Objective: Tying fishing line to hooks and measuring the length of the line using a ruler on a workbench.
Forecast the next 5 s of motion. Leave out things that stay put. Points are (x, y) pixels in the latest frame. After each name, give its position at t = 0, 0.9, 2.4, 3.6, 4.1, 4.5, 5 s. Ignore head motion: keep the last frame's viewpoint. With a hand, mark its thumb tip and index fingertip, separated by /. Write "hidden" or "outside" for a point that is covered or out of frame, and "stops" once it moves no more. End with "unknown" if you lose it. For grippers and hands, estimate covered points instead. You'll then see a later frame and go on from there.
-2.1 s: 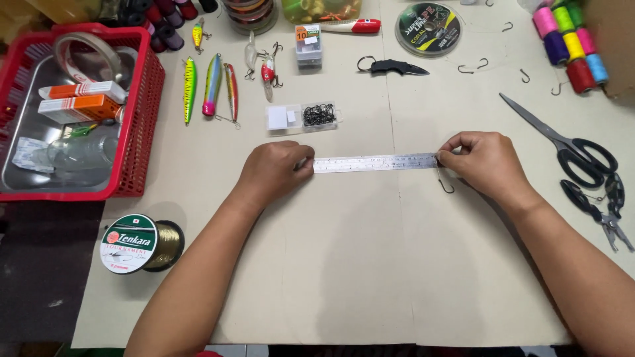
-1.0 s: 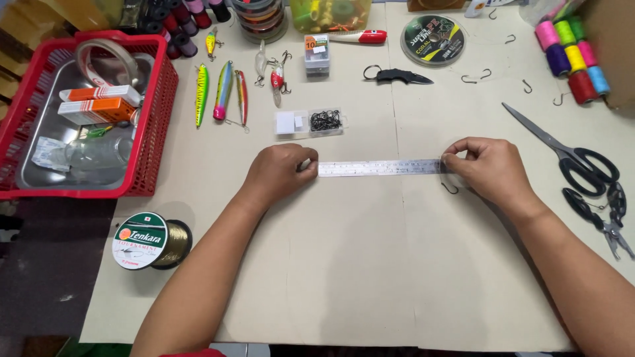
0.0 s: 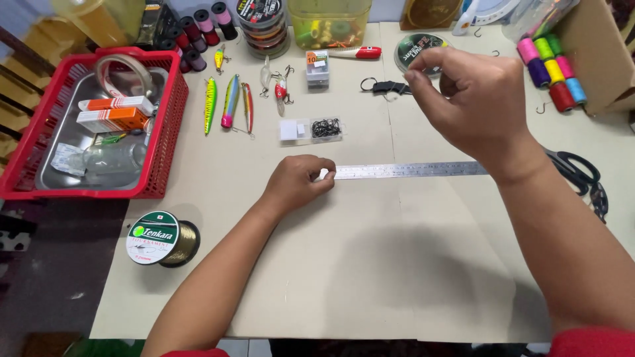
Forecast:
black fishing hook: hidden hidden (448, 208) (403, 196) (403, 197) (403, 196) (405, 202)
thin clear fishing line: (369, 124) (361, 119) (414, 138) (409, 128) (410, 127) (411, 148) (416, 144)
left hand: (328, 176)/(332, 175) (332, 177)/(336, 178) (357, 147)/(358, 152) (408, 100)/(411, 96) (409, 107)/(410, 105) (415, 137)/(416, 136) (413, 135)/(416, 143)
right hand: (413, 69)/(417, 78) (387, 52)/(395, 61) (472, 132)/(476, 126) (415, 106)/(416, 99) (412, 111)/(418, 108) (411, 146)/(418, 128) (420, 139)/(420, 135)

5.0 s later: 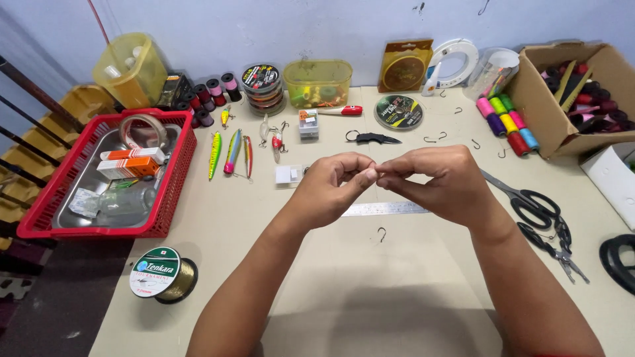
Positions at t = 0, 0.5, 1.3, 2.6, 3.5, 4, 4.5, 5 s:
black fishing hook: (382, 234) (382, 233) (380, 233) (376, 228) (346, 227) stops
thin clear fishing line: (378, 180) (383, 180) (384, 182) (378, 174) (366, 159) (370, 155) (373, 176) (372, 189)
left hand: (375, 174)/(380, 180) (388, 173)/(391, 175) (380, 177)/(386, 177) (375, 165)/(379, 165) (361, 150)/(368, 153) (370, 153)/(375, 156) (365, 167)/(377, 150) (364, 183)/(373, 182)
right hand: (379, 176)/(378, 172) (388, 180)/(382, 166) (381, 183)/(389, 178) (386, 158)/(380, 161) (375, 156)/(366, 144) (378, 156)/(370, 147) (376, 177)/(373, 176) (373, 189)/(374, 192)

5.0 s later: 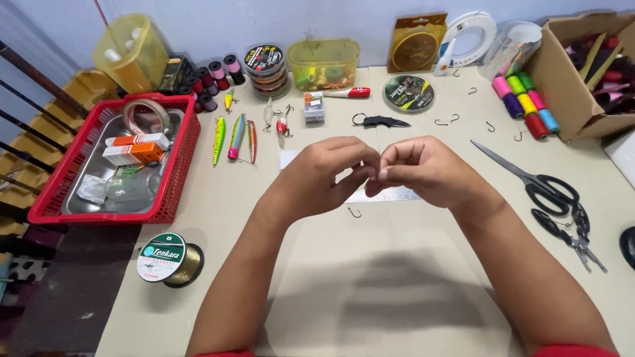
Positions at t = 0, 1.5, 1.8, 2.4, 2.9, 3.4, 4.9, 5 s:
black fishing hook: (354, 213) (373, 211) (376, 210) (431, 192) (391, 219) (414, 204) (413, 212) (415, 213)
black fishing hook: hidden hidden hidden (379, 100) (404, 127) (407, 128) hidden hidden
thin clear fishing line: (378, 177) (383, 174) (385, 173) (408, 130) (406, 135) (407, 135) (409, 145) (408, 145)
clear plastic box of hooks: (289, 159) (322, 159) (324, 159) (317, 160) (306, 161) stops
left hand: (370, 169)/(379, 169) (321, 149)/(329, 152) (318, 145)/(324, 149) (377, 110)/(378, 99) (399, 129)/(401, 119) (401, 132)/(403, 121) (404, 143)/(412, 136) (401, 144)/(411, 137)
right hand: (379, 176)/(380, 179) (392, 170)/(387, 171) (394, 171)/(389, 172) (413, 129)/(411, 126) (418, 125)/(417, 126) (417, 126)/(417, 128) (412, 146)/(410, 150) (410, 147)/(409, 150)

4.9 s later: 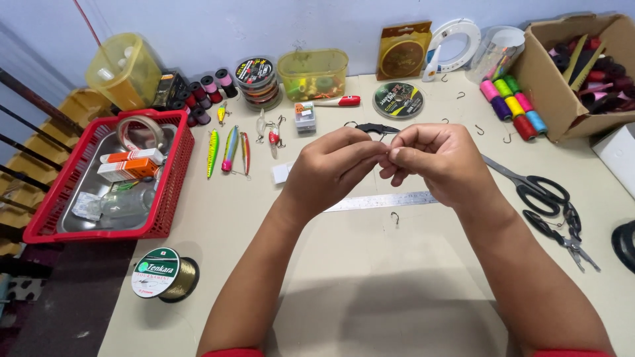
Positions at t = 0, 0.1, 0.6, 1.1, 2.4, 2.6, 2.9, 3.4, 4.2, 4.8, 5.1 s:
black fishing hook: (395, 218) (397, 219) (389, 213) (397, 208) (381, 225) (383, 227) (387, 226) (381, 221) stops
thin clear fishing line: (388, 153) (388, 153) (378, 151) (389, 142) (386, 147) (381, 157) (383, 145) (384, 139) stops
left hand: (382, 151)/(389, 145) (380, 152)/(388, 145) (371, 141)/(377, 138) (379, 139)/(381, 127) (381, 144)/(385, 134) (377, 146)/(376, 128) (379, 140)/(377, 133) (387, 141)/(383, 127) (378, 140)/(378, 124) (380, 143)/(385, 136) (379, 144)/(386, 138)
right hand: (392, 153)/(391, 157) (391, 154)/(390, 158) (380, 141)/(383, 138) (398, 126)/(399, 130) (392, 138)/(392, 131) (392, 146)/(391, 138) (393, 134)/(391, 131) (393, 128)/(389, 125) (393, 128)/(389, 127) (388, 133)/(386, 131) (388, 132)/(386, 128)

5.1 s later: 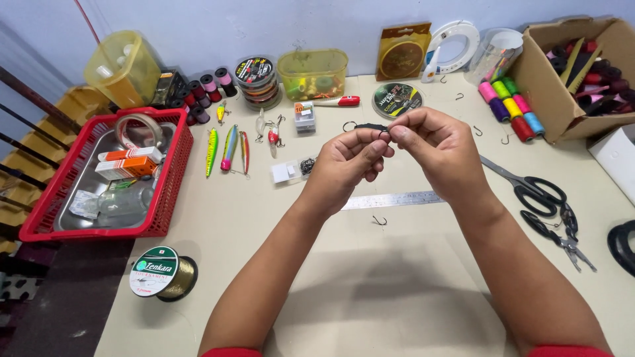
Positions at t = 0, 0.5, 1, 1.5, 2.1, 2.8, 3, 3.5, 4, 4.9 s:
black fishing hook: (380, 220) (376, 222) (367, 223) (358, 222) (357, 223) (357, 226) (356, 226) (342, 233) (352, 232) (354, 235)
black fishing hook: (384, 133) (389, 149) (388, 155) (398, 148) (401, 138) (390, 147) (381, 156) hidden hidden hidden
thin clear fishing line: (387, 138) (386, 145) (386, 147) (391, 148) (393, 143) (383, 152) (380, 161) (375, 138) (371, 140) (369, 145)
left hand: (381, 143)/(388, 137) (384, 156)/(374, 135) (386, 159)/(384, 134) (384, 156)/(388, 131) (386, 150)/(389, 149) (381, 151)/(375, 110) (378, 160)/(382, 151) (369, 136)/(370, 131) (363, 136)/(363, 116) (367, 142)/(367, 133)
right hand: (391, 131)/(388, 127) (392, 142)/(388, 140) (391, 145)/(388, 141) (403, 138)/(401, 125) (407, 131)/(404, 115) (400, 141)/(402, 107) (391, 156)/(392, 118) (371, 150)/(364, 117) (379, 140)/(380, 135) (377, 147)/(373, 143)

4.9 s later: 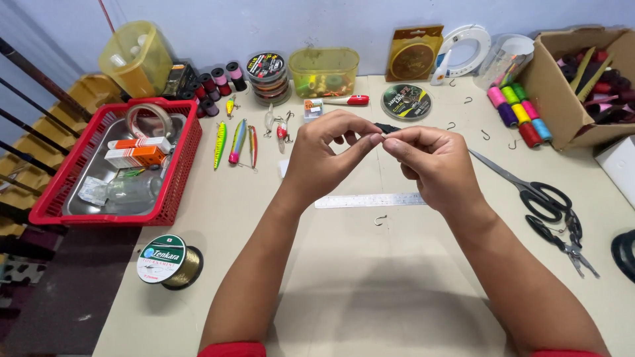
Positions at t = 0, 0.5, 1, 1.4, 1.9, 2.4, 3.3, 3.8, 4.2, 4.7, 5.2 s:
black fishing hook: (381, 220) (378, 219) (381, 222) (381, 224) (379, 222) (377, 221) (323, 230) stops
black fishing hook: hidden hidden (390, 141) (379, 161) (354, 183) (352, 186) (348, 194) stops
thin clear fishing line: (383, 142) (385, 145) (387, 148) (377, 167) (347, 188) (335, 190) (327, 196) stops
left hand: (382, 138)/(382, 130) (383, 135)/(388, 131) (385, 151)/(387, 146) (366, 174)/(370, 168) (341, 194)/(344, 193) (323, 189)/(326, 191) (308, 198)/(308, 197) stops
right hand: (390, 144)/(386, 140) (389, 142)/(380, 146) (390, 148)/(391, 129) (385, 161)/(385, 161) (362, 180)/(359, 182) (363, 187)/(359, 187) (355, 193)/(354, 193) stops

